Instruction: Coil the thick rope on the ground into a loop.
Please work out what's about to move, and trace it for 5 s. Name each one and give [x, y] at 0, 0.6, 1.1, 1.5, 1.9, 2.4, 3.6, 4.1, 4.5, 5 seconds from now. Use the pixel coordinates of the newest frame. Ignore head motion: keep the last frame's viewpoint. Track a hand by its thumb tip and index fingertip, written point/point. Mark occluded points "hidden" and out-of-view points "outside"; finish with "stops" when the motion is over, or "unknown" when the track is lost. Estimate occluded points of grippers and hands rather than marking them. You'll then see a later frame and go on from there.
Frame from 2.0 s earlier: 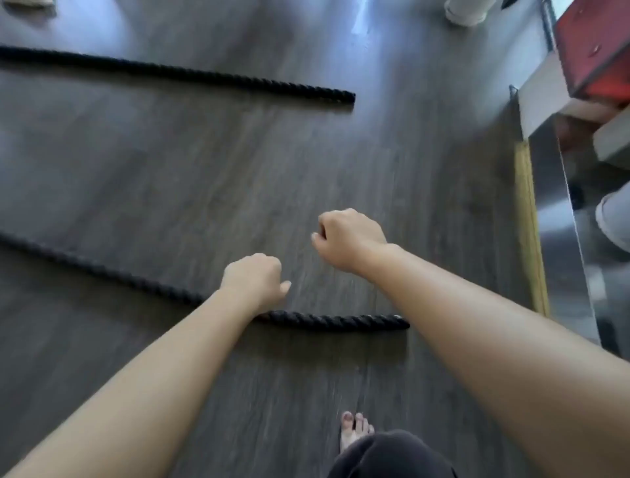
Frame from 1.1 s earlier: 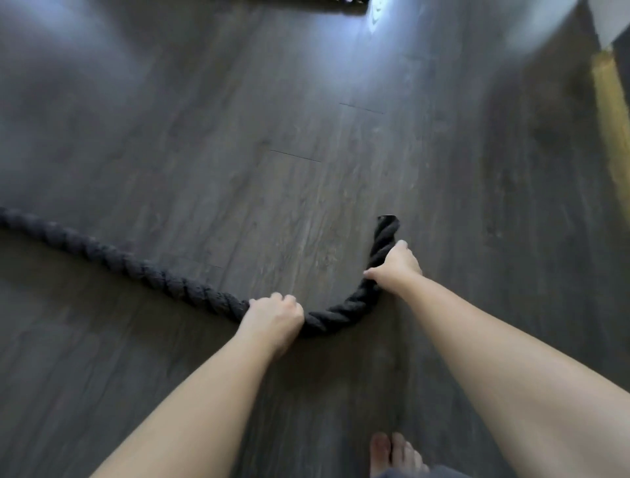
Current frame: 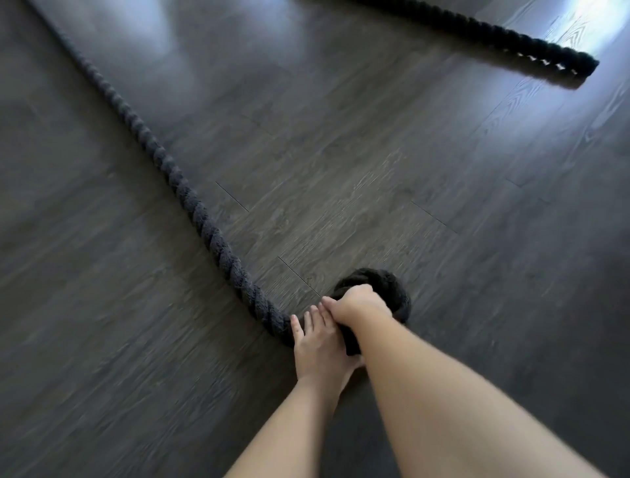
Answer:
thick black battle rope: [246, 291] [258, 315] [302, 244] [279, 236] [249, 215] [253, 212] [205, 176] [209, 176] [193, 165] [166, 146]
left hand: [356, 336]/[320, 297] [221, 302]/[236, 271] [236, 308]/[282, 244] [256, 307]/[262, 248] [267, 273]/[241, 236] [208, 284]/[241, 228] [221, 242]/[193, 205] [166, 241]/[197, 191] [185, 225]/[181, 184] [204, 187]/[176, 168]
right hand: [323, 298]/[359, 302] [301, 297]/[335, 272] [291, 296]/[297, 259] [286, 285]/[275, 256] [270, 247]/[321, 238] [266, 246]/[321, 238] [212, 202]/[261, 173] [227, 208]/[257, 168] [211, 191]/[240, 163] [177, 157]/[206, 150]

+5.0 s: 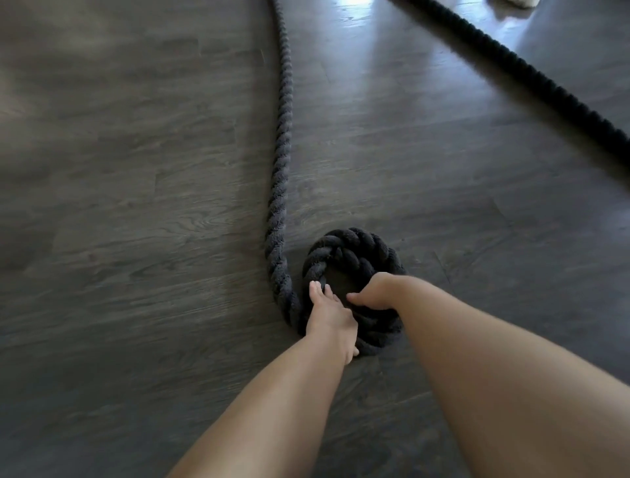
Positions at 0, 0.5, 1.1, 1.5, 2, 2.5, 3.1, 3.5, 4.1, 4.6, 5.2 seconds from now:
thick black battle rope: [335, 246] [336, 221] [321, 199] [317, 191] [320, 175] [313, 146] [314, 116] [310, 110] [307, 83] [304, 75] [300, 59]
left hand: [357, 340]/[336, 290] [367, 317]/[348, 264] [328, 279]/[322, 230] [336, 267]/[318, 223] [260, 232]/[305, 195] [302, 220]/[313, 173] [258, 162]/[303, 135] [279, 154]/[290, 140] [315, 151]/[301, 120] [336, 134]/[311, 112] [288, 114]/[297, 77]
right hand: [348, 290]/[378, 286] [364, 267]/[398, 234] [359, 231]/[371, 194] [340, 227]/[378, 200] [341, 218]/[367, 187] [338, 180]/[353, 153] [329, 167]/[332, 150] [335, 149]/[342, 124] [322, 109]/[365, 112] [326, 105]/[365, 88] [324, 90]/[351, 65]

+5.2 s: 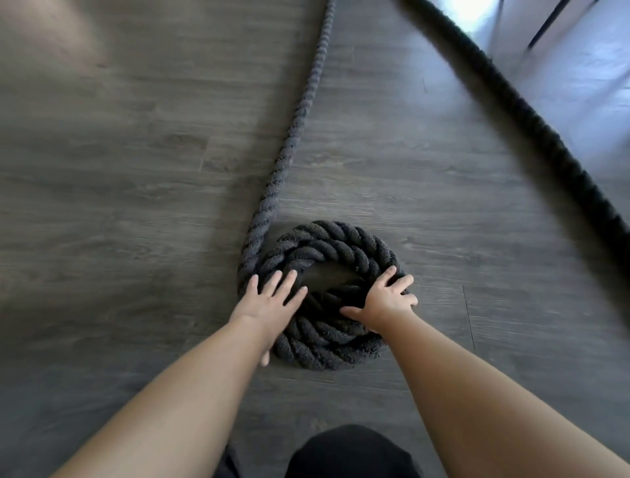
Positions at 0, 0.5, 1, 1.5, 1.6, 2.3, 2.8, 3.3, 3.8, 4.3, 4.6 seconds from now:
thick black battle rope: [315, 248] [314, 230] [317, 194] [312, 171] [307, 161] [312, 108] [310, 89] [325, 62] [324, 52] [325, 29] [328, 22]
left hand: [262, 358]/[300, 279] [274, 333]/[304, 259] [318, 301]/[308, 237] [248, 251]/[297, 205] [258, 249]/[296, 198] [256, 171]/[300, 132] [280, 164]/[297, 119] [347, 136]/[329, 102] [287, 113]/[309, 78] [331, 102]/[315, 71] [313, 79]/[319, 57]
right hand: [340, 306]/[396, 265] [346, 285]/[386, 237] [321, 263]/[354, 233] [329, 240]/[342, 206] [333, 226]/[347, 192] [320, 173]/[356, 152] [345, 143]/[362, 115] [339, 110]/[367, 89] [344, 100]/[364, 78] [331, 80]/[357, 66] [325, 87]/[351, 69]

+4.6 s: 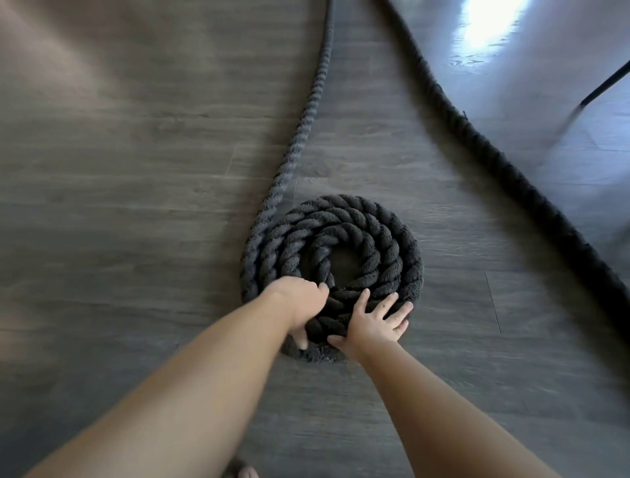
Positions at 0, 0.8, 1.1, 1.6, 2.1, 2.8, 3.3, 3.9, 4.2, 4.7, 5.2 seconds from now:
thick black battle rope: [330, 222] [318, 189] [316, 165] [323, 150] [325, 123] [320, 94] [314, 88] [316, 67] [318, 63] [305, 50] [305, 35]
left hand: [304, 342]/[317, 280] [270, 301]/[291, 235] [316, 275]/[308, 216] [266, 229]/[294, 181] [324, 207]/[307, 163] [331, 164]/[326, 133] [307, 165]/[301, 125] [333, 133]/[319, 116] [273, 108]/[304, 92] [284, 117]/[289, 86] [314, 96]/[299, 76]
right hand: [327, 332]/[370, 288] [347, 279]/[368, 242] [322, 248]/[362, 225] [342, 228]/[370, 197] [323, 191]/[367, 170] [352, 155]/[368, 123] [358, 138]/[363, 107] [332, 135]/[355, 111] [332, 131]/[353, 108] [341, 103]/[348, 78] [314, 90]/[346, 78]

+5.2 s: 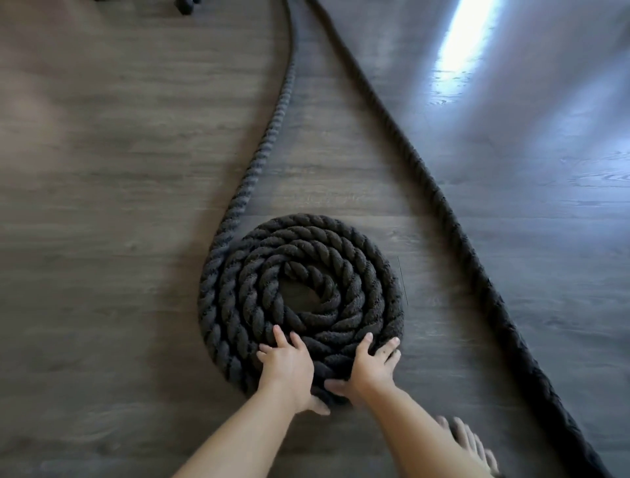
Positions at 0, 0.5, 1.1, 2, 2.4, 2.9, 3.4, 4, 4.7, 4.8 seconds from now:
thick black battle rope: [298, 251] [296, 238] [299, 204] [304, 162] [302, 146] [303, 134] [288, 120] [278, 98] [278, 85] [276, 80]
left hand: [327, 410]/[291, 330] [241, 371]/[269, 293] [325, 313]/[298, 255] [300, 259]/[290, 208] [324, 233]/[292, 193] [301, 202]/[296, 179] [270, 207]/[266, 162] [275, 165]/[282, 128] [275, 154]/[253, 125] [282, 150]/[257, 123]
right hand: [324, 380]/[374, 332] [340, 352]/[375, 301] [345, 282]/[371, 242] [357, 227]/[363, 189] [359, 198]/[369, 174] [329, 208]/[344, 177] [332, 182]/[336, 153] [299, 169]/[321, 143] [297, 137]/[323, 123] [286, 137]/[318, 121]

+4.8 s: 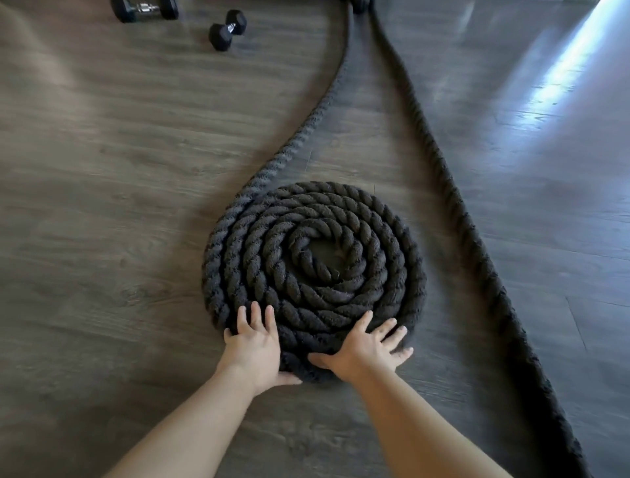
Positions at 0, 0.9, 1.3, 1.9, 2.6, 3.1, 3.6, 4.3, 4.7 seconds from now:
thick black battle rope: [313, 227] [304, 177] [305, 169] [314, 149] [301, 130] [308, 112] [310, 105] [319, 82] [323, 63]
left hand: [301, 376]/[265, 302] [286, 305]/[286, 238] [299, 278]/[278, 228] [313, 251]/[302, 218] [272, 224]/[281, 176] [305, 194]/[305, 158] [265, 180]/[273, 142] [336, 156]/[307, 127] [340, 138]/[333, 119]
right hand: [313, 353]/[376, 308] [358, 276]/[377, 225] [365, 247]/[369, 206] [331, 251]/[360, 213] [353, 210]/[363, 179] [315, 197]/[351, 170] [328, 186]/[354, 158] [336, 155]/[363, 134] [365, 127]/[371, 105]

